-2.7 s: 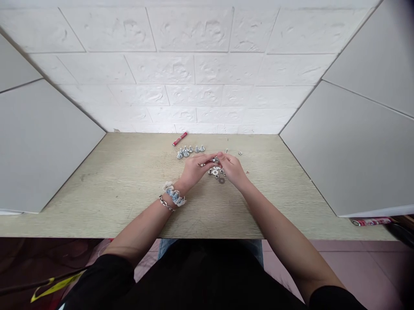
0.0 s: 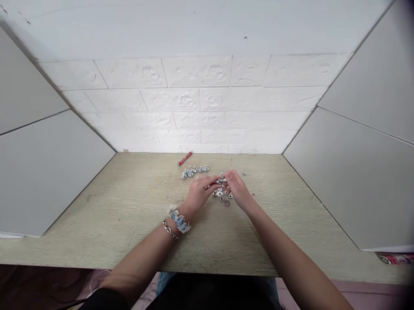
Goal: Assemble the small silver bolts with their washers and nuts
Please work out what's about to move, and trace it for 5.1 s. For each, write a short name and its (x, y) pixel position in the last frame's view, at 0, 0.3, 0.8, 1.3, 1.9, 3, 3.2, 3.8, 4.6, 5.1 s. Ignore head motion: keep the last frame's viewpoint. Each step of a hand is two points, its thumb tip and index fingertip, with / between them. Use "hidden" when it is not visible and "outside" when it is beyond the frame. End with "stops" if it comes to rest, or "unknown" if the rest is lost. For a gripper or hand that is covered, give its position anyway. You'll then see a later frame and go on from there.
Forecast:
small silver bolt: (219, 181) (217, 181) (217, 178) (215, 178) (217, 181) (218, 183) (217, 182) (219, 183) (211, 172) (211, 177)
left hand: (221, 185)/(222, 178) (219, 184)/(222, 177) (218, 179)/(221, 180) (221, 182)/(220, 179) (223, 186)/(221, 183) (223, 187)/(222, 185) (221, 182)/(220, 182) (222, 186)/(221, 183) (209, 171)/(211, 172) (208, 174)/(214, 174)
right hand: (224, 173)/(224, 180) (221, 175)/(224, 187) (220, 182)/(220, 178) (222, 178)/(223, 176) (220, 176)/(221, 188) (222, 174)/(225, 190) (220, 177)/(221, 185) (225, 172)/(225, 192) (222, 189)/(220, 188) (220, 183)/(217, 178)

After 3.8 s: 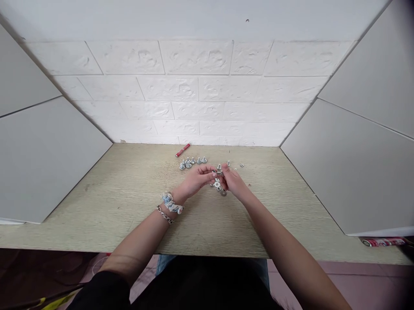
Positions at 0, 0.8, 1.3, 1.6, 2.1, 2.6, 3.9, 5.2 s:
small silver bolt: (215, 173) (208, 163) (208, 168) (210, 170) (211, 172) (215, 175) (209, 163) (214, 174)
left hand: (218, 175)/(218, 173) (206, 162)/(208, 162) (205, 164)/(211, 164) (209, 168)/(214, 169) (212, 169)/(218, 175) (218, 172)/(220, 178) (207, 165)/(209, 166) (214, 174)/(218, 174)
right hand: (222, 162)/(222, 181) (219, 179)/(217, 178) (217, 173)/(214, 168) (215, 173)/(212, 170) (216, 173)/(213, 173) (213, 177)/(210, 175) (221, 170)/(220, 168) (217, 170)/(221, 177)

